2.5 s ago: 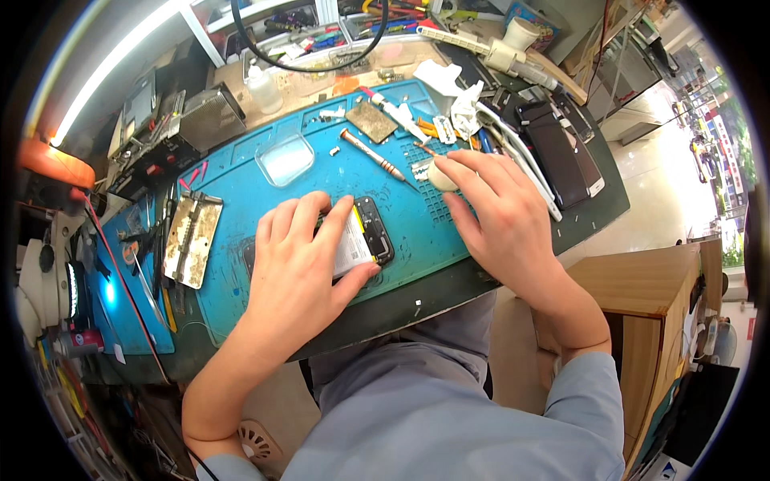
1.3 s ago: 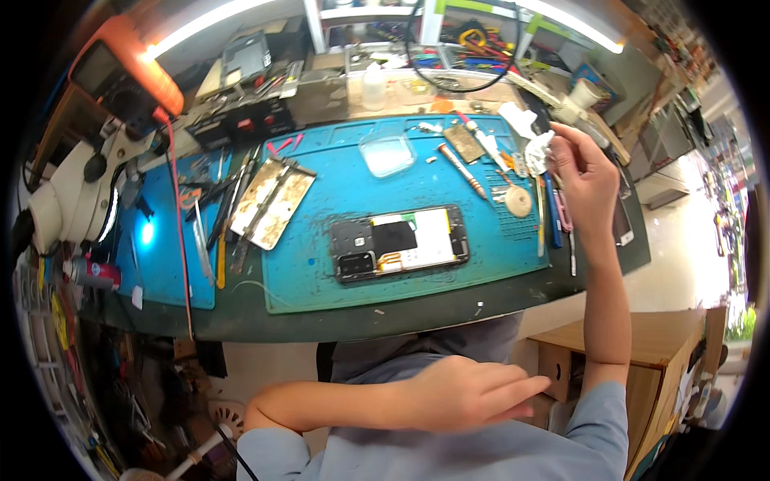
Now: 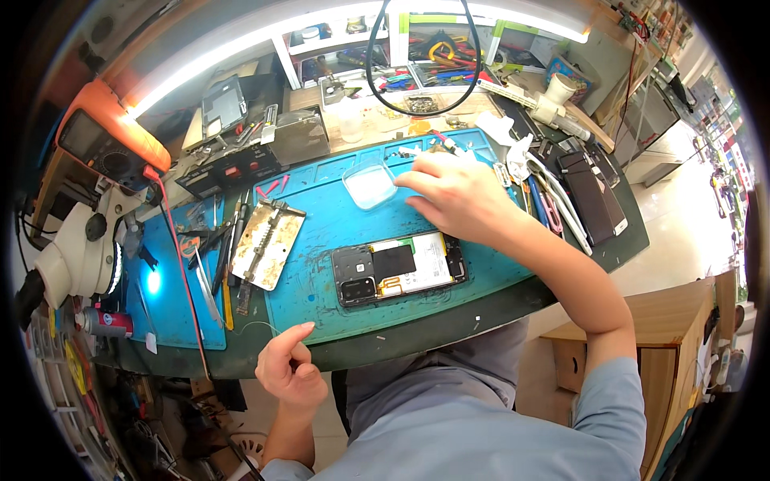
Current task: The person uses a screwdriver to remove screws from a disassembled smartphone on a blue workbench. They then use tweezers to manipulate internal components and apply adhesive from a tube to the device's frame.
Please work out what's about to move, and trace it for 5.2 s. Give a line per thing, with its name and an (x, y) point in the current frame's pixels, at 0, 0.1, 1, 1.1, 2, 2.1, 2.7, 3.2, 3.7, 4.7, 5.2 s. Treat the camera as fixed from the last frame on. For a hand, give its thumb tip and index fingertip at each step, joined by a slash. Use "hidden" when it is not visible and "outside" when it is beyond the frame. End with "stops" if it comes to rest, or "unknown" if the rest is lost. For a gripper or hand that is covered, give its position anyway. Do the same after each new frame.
white and blue B-7000 glue tube: hidden hidden hidden hidden hidden hidden hidden (563, 157) (522, 117) (454, 229) (444, 212)
small white glue cap: hidden hidden hidden hidden hidden hidden hidden (544, 219) (426, 140) (377, 231) (375, 219)
small clear plastic container: (369, 184) (366, 183) (354, 177) stops
opened black smartphone: (399, 267) (399, 267) (399, 267) (399, 267) (399, 267) (399, 267) (399, 267) (399, 267) (415, 264) stops
left hand: (309, 367)/(302, 322) (312, 363)/(299, 316) (332, 314)/(323, 278) (325, 316)/(317, 287) (342, 352)/(326, 322) (333, 359)/(320, 326) (330, 360)/(316, 328) (334, 284)/(317, 237) (383, 303)/(382, 232) (364, 211)/(385, 243) (358, 199)/(371, 223)
right hand: (412, 200)/(417, 192) (389, 196)/(399, 191) (471, 197)/(465, 186) (507, 169)/(496, 155) (493, 39)/(492, 29) (487, 38)/(487, 30) (488, 44)/(488, 34) (561, 168)/(539, 150) (549, 108)/(505, 75) (423, 260)/(409, 211) (427, 218)/(400, 179)

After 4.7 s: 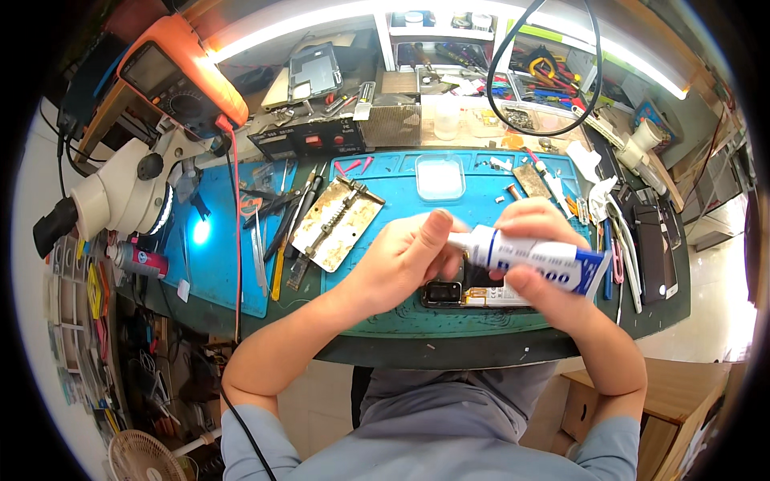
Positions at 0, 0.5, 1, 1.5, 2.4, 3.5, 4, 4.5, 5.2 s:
white and blue B-7000 glue tube: (535, 259) (530, 239) (542, 207) (494, 253) (482, 271) (486, 269) (485, 266) stops
small white glue cap: (458, 240) (460, 227) (421, 219) (388, 212) stops
left hand: (451, 217)/(460, 253) (450, 204)/(454, 230) (405, 235)/(393, 229) (381, 208)/(377, 199) (373, 208)/(369, 200) stops
right hand: (498, 281)/(496, 229) (516, 243)/(492, 193) (550, 191)/(513, 179) (470, 266)/(459, 248) (453, 293)/(445, 272) (454, 292)/(447, 266) (453, 286)/(448, 260) stops

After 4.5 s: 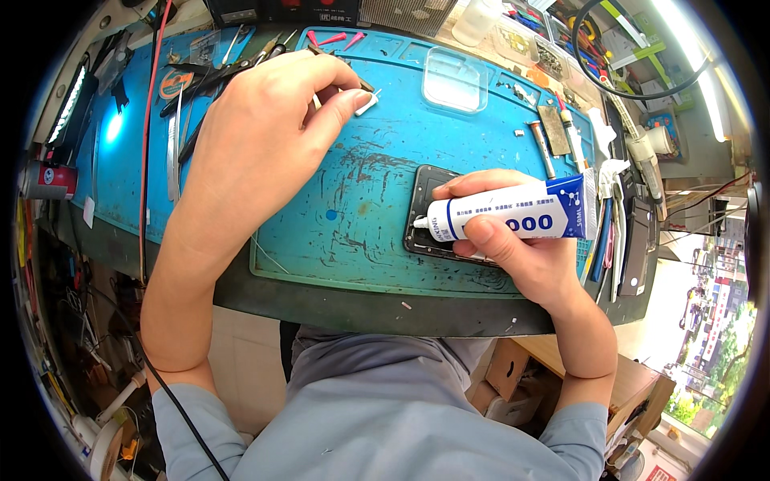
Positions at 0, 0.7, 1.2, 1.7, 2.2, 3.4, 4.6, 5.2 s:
white and blue B-7000 glue tube: (509, 213) (511, 210) (512, 208) (513, 205) (513, 202) (513, 192) (515, 186) (525, 140)
left hand: (353, 98)/(345, 86) (353, 99)/(346, 88) (353, 100)/(346, 88) (352, 101)/(345, 89) (352, 100)/(347, 91) (431, 312)/(431, 276) (433, 305)/(425, 272) (430, 304)/(423, 272)
right hand: (459, 230)/(452, 188) (462, 226)/(454, 186) (465, 218)/(455, 183) (468, 215)/(457, 180) (467, 206)/(458, 175) (461, 194)/(455, 164) (466, 178)/(459, 152) (483, 136)/(473, 139)

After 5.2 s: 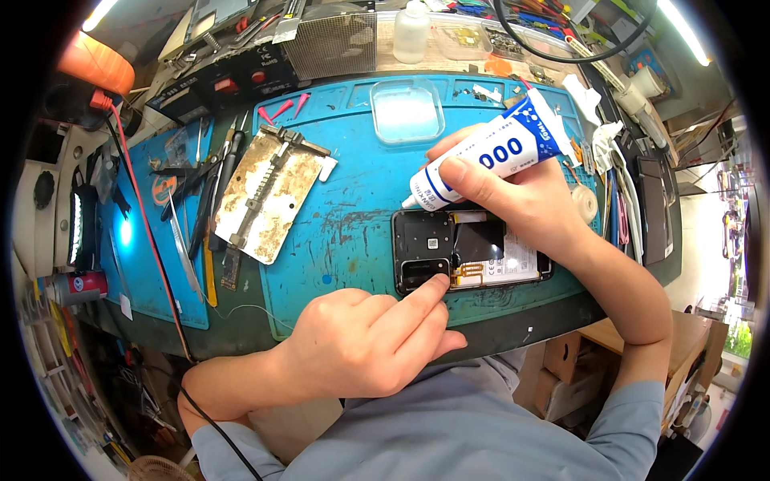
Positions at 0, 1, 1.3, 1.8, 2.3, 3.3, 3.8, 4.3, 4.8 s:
white and blue B-7000 glue tube: (488, 154) (496, 158) (496, 159) (497, 163) (502, 165) (520, 168) (529, 168) (531, 165) (535, 164)
right hand: (439, 169)/(438, 168) (443, 182)/(439, 171) (445, 183)/(440, 171) (445, 192)/(442, 178) (448, 192)/(445, 177) (470, 192)/(465, 179) (482, 192)/(475, 177) (484, 187)/(478, 173) (487, 185)/(481, 169)

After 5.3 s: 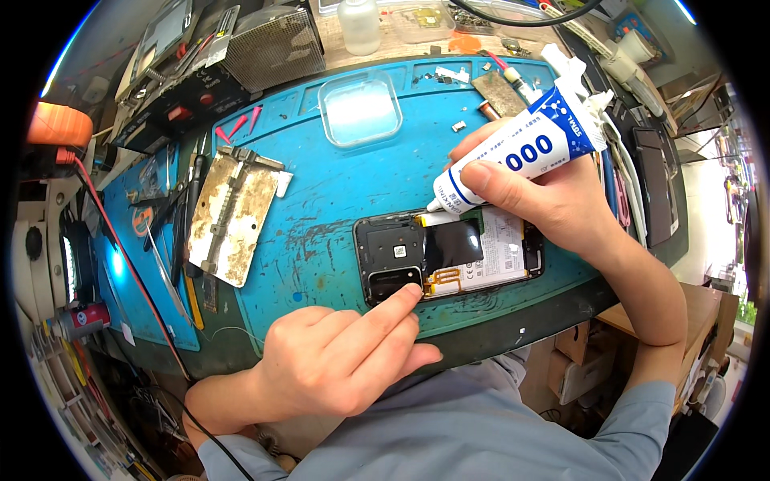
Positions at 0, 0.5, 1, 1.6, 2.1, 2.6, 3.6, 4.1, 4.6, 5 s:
white and blue B-7000 glue tube: (516, 150) (519, 150) (521, 155) (524, 154) (531, 155) (538, 154) (553, 154) (562, 155) (571, 155) (575, 154)
right hand: (462, 177)/(459, 161) (467, 178)/(464, 159) (469, 184)/(466, 165) (472, 184)/(468, 165) (479, 181)/(474, 164) (487, 181)/(482, 163) (504, 180)/(500, 162) (516, 177)/(509, 158) (526, 175)/(519, 160) (531, 174)/(524, 160)

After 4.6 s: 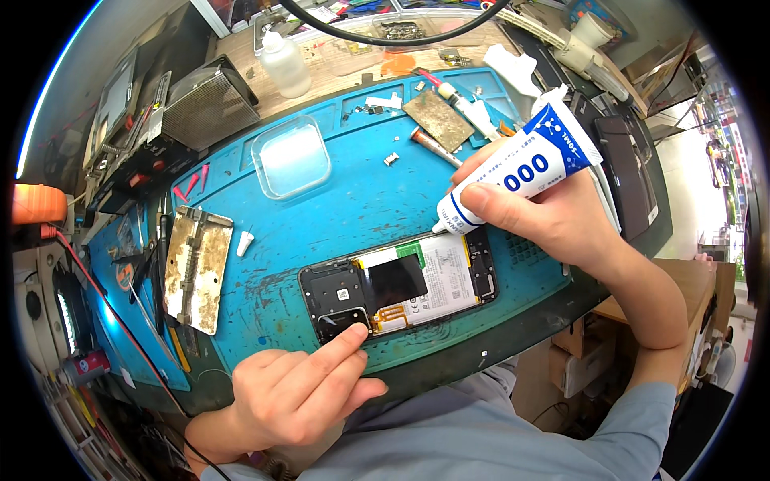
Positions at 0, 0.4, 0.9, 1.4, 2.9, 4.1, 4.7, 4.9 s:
white and blue B-7000 glue tube: (516, 170) (521, 167) (529, 167) (537, 167) (558, 171) (562, 187) (565, 193) (566, 195)
left hand: (378, 378)/(348, 358) (378, 377)/(347, 356) (373, 376)/(346, 356) (373, 374)/(345, 356) (368, 371)/(343, 355) stops
right hand: (465, 200)/(461, 183) (471, 198)/(466, 181) (479, 196)/(475, 180) (487, 193)/(483, 180) (513, 191)/(508, 178) (518, 206)/(514, 193) (518, 213)/(516, 202) (518, 216)/(517, 205)

